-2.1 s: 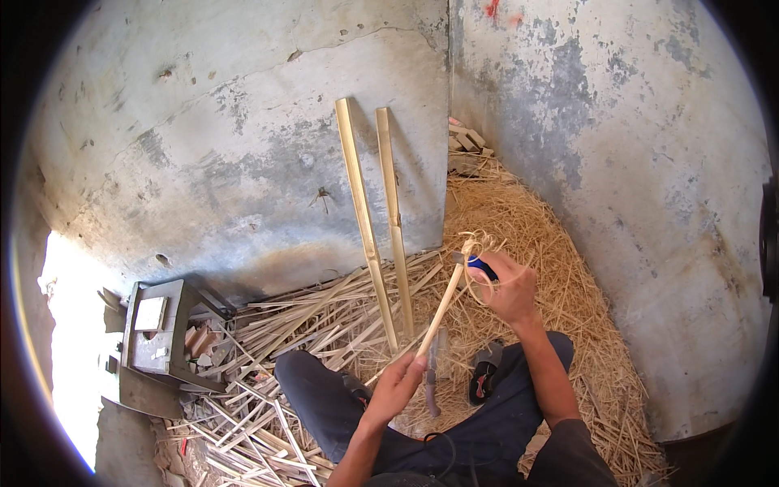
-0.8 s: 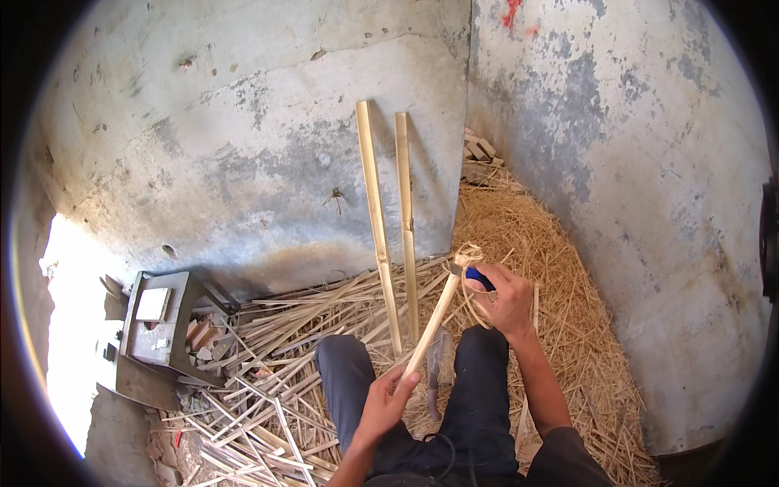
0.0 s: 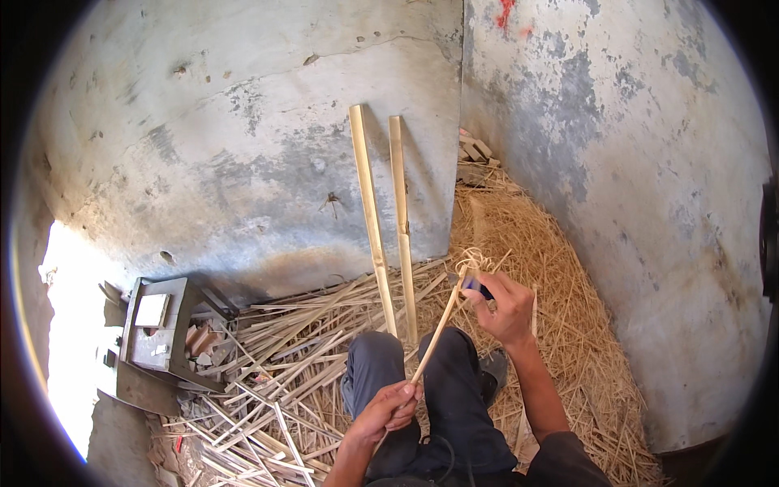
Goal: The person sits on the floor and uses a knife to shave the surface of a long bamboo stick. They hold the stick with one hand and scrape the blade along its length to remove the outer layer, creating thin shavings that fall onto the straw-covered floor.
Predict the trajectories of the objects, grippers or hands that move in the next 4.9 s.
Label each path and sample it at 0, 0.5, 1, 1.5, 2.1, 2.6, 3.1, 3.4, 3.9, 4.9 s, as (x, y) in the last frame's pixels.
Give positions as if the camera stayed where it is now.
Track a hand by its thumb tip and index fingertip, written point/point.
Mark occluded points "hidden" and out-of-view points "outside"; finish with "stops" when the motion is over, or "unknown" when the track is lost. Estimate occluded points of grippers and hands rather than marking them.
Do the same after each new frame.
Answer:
long shaved bamboo stick: (432, 343) (415, 340) (423, 331) (425, 332) (434, 350) (432, 353) (436, 345) (446, 339) (438, 333) (449, 302)
blue utility knife: (477, 287) (540, 290) (529, 297) (524, 276) (522, 285) (500, 291) (500, 297) (486, 318) (493, 310) (448, 354)
left hand: (411, 387)/(419, 399) (399, 381)/(402, 387) (400, 373)/(422, 384) (399, 371)/(423, 397) (406, 378)/(422, 411) (408, 375)/(422, 402) (421, 377)/(428, 395) (427, 375)/(438, 389) (408, 388)/(418, 395) (425, 366)/(413, 375)
right hand: (478, 280)/(485, 268) (531, 291)/(541, 288) (516, 300)/(522, 293) (508, 276)/(504, 270) (478, 281)/(482, 276) (476, 281)/(482, 280) (476, 294)/(481, 281) (453, 330)/(450, 309) (474, 312)/(472, 297) (440, 362)/(446, 345)

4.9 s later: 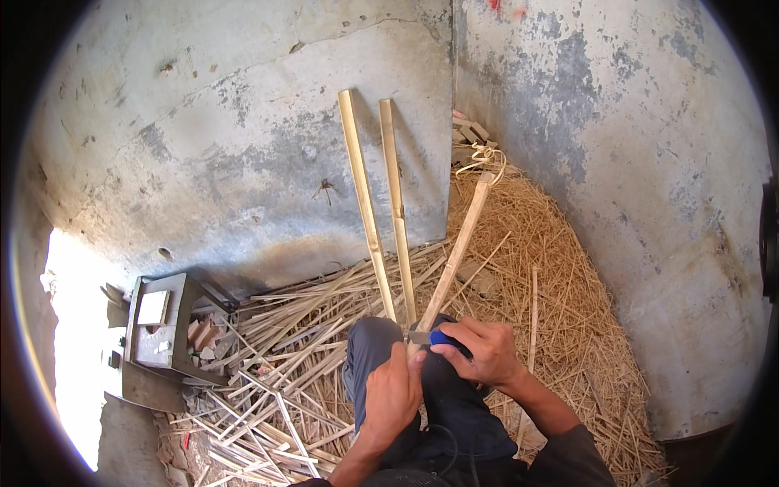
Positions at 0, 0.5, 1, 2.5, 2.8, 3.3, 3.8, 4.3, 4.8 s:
long shaved bamboo stick: (443, 286) (442, 305) (443, 307) (447, 298) (442, 295) (442, 324) (441, 320) (442, 291) (445, 296)
blue utility knife: (443, 340) (490, 285) (486, 293) (446, 347) (443, 342) (506, 256) (493, 262) (436, 343) (462, 309)
left hand: (420, 353)/(408, 362) (420, 360)/(405, 371) (419, 372)/(403, 380) (428, 358)/(412, 361) (426, 356)/(407, 365) (416, 377)/(398, 388) (408, 369)/(405, 391) (417, 351)/(416, 364) (418, 358)/(413, 372)
right hand: (435, 348)/(441, 330) (469, 299)/(479, 288) (475, 299)/(483, 284) (435, 354)/(441, 338) (436, 344)/(444, 328) (485, 267)/(492, 257) (490, 264)/(480, 267) (429, 351)/(436, 336) (448, 317)/(459, 304)

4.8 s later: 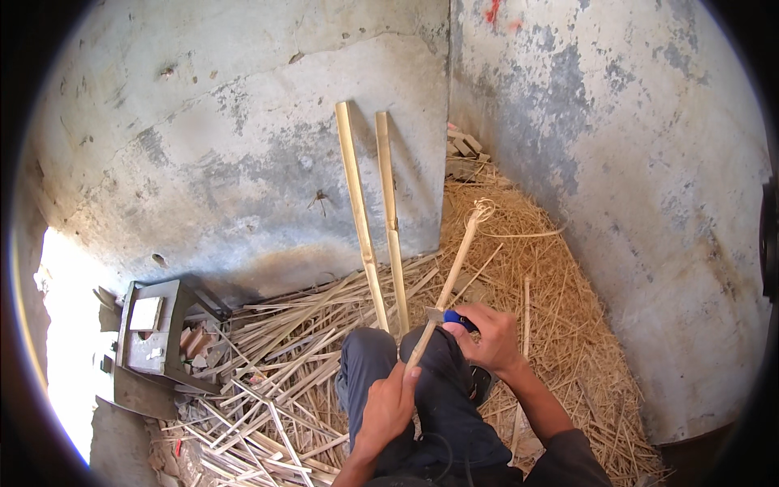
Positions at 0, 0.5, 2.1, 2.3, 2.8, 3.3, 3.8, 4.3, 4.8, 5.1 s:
long shaved bamboo stick: (439, 307) (433, 336) (437, 319) (428, 333) (431, 350) (446, 349) (423, 337) (413, 343) (419, 344) (421, 347)
blue utility knife: (456, 319) (490, 264) (483, 281) (488, 269) (495, 290) (501, 294) (542, 258) (516, 277) (495, 280) (489, 283)
left hand: (413, 367)/(408, 381) (411, 383)/(406, 393) (414, 374)/(409, 383) (405, 382)/(406, 395) (400, 382)/(420, 411) (400, 389)/(417, 422) (395, 389)/(392, 402) (396, 388)/(380, 391) stops
right hand: (443, 328)/(454, 314) (468, 274)/(476, 266) (468, 289)/(475, 279) (480, 269)/(482, 267) (483, 279)/(470, 272) (513, 276)/(473, 276) (518, 256)/(521, 240) (494, 273)/(505, 235) (478, 279)/(476, 252) (480, 285)/(482, 262)

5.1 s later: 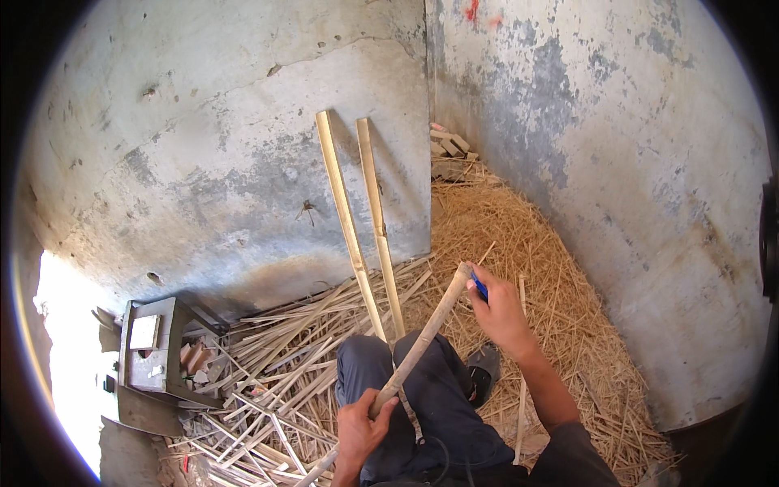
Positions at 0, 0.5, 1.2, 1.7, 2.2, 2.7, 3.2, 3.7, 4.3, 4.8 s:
long shaved bamboo stick: (415, 352) (416, 356) (409, 356) (409, 353) (397, 362) (362, 333) (385, 325) (438, 330) (435, 303) (435, 300)
blue utility knife: (478, 285) (470, 291) (478, 292) (474, 286) (484, 298) (552, 229) (542, 255) (485, 298) (454, 345) (434, 357)
left hand: (396, 398)/(381, 402) (397, 402)/(384, 406) (387, 408)/(375, 413) (392, 402)/(377, 411) (367, 415)/(359, 419) (343, 396)/(351, 405) (354, 372)/(395, 402) (404, 368)/(435, 390) (404, 365)/(415, 382) (415, 365)/(411, 370)
right hand: (470, 287)/(471, 264) (469, 295)/(469, 276) (479, 295)/(466, 286) (468, 288)/(466, 277) (473, 302)/(458, 291) (535, 237)/(534, 234) (518, 249)/(510, 235) (453, 298)/(440, 277) (442, 354)/(449, 328) (426, 366)/(433, 346)

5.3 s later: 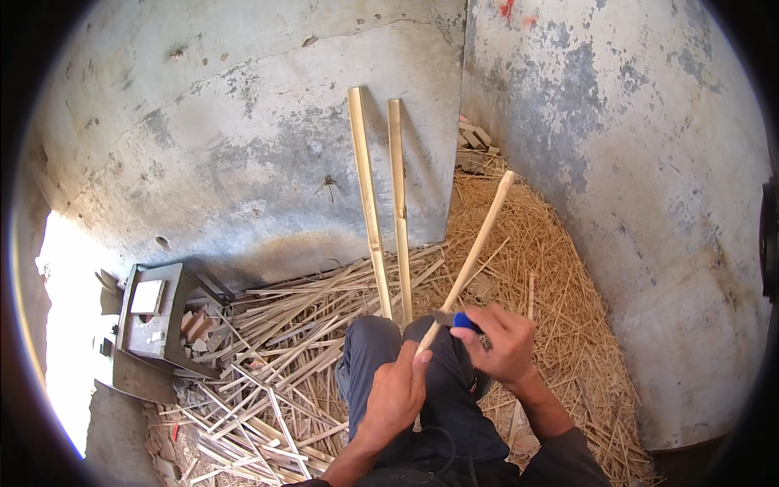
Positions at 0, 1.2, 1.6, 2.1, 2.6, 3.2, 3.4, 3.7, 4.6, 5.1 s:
long shaved bamboo stick: (454, 293) (428, 330) (438, 327) (447, 290) (447, 294) (438, 326) (437, 327) (434, 325) (449, 301) (441, 335)
blue utility knife: (465, 323) (490, 263) (503, 264) (446, 346) (464, 320) (503, 255) (504, 256) (502, 260) (451, 342) (514, 263)
left hand: (426, 351)/(419, 359) (406, 377)/(399, 385) (407, 375)/(416, 380) (420, 362)/(419, 354) (423, 365)/(414, 356) (417, 384)/(410, 379) (415, 384)/(407, 378) (412, 381)/(401, 373) (430, 365)/(412, 352) (417, 389)/(409, 383)
right hand: (448, 333)/(462, 316) (479, 264)/(488, 256) (487, 266)/(487, 266) (433, 354)/(444, 335) (448, 329)/(459, 312) (490, 255)/(500, 247) (493, 254)/(494, 253) (490, 262)/(489, 262) (437, 349)/(451, 333) (500, 266)/(508, 259)

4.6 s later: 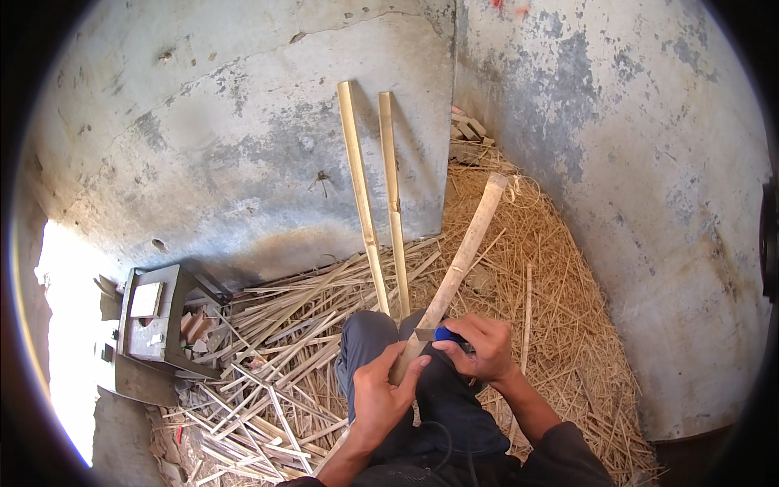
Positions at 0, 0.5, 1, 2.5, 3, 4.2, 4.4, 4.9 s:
long shaved bamboo stick: (444, 295) (437, 329) (433, 323) (414, 329) (418, 331) (415, 333) (411, 334) (400, 345)
blue utility knife: (447, 336) (509, 255) (496, 253) (487, 264) (487, 274) (506, 265) (509, 255) (514, 249)
left hand: (426, 360)/(408, 347) (414, 384)/(406, 378) (407, 382)/(404, 379) (383, 377)/(389, 382) (386, 379)/(388, 382) (387, 383)/(380, 380) (385, 383)/(377, 378) (381, 380)/(369, 369)
right hand: (433, 343)/(446, 327) (495, 258)/(503, 250) (485, 254)/(493, 244) (479, 258)/(473, 245) (481, 265)/(478, 258) (478, 264)/(483, 261) (477, 263)/(482, 260) (482, 267)/(485, 262)

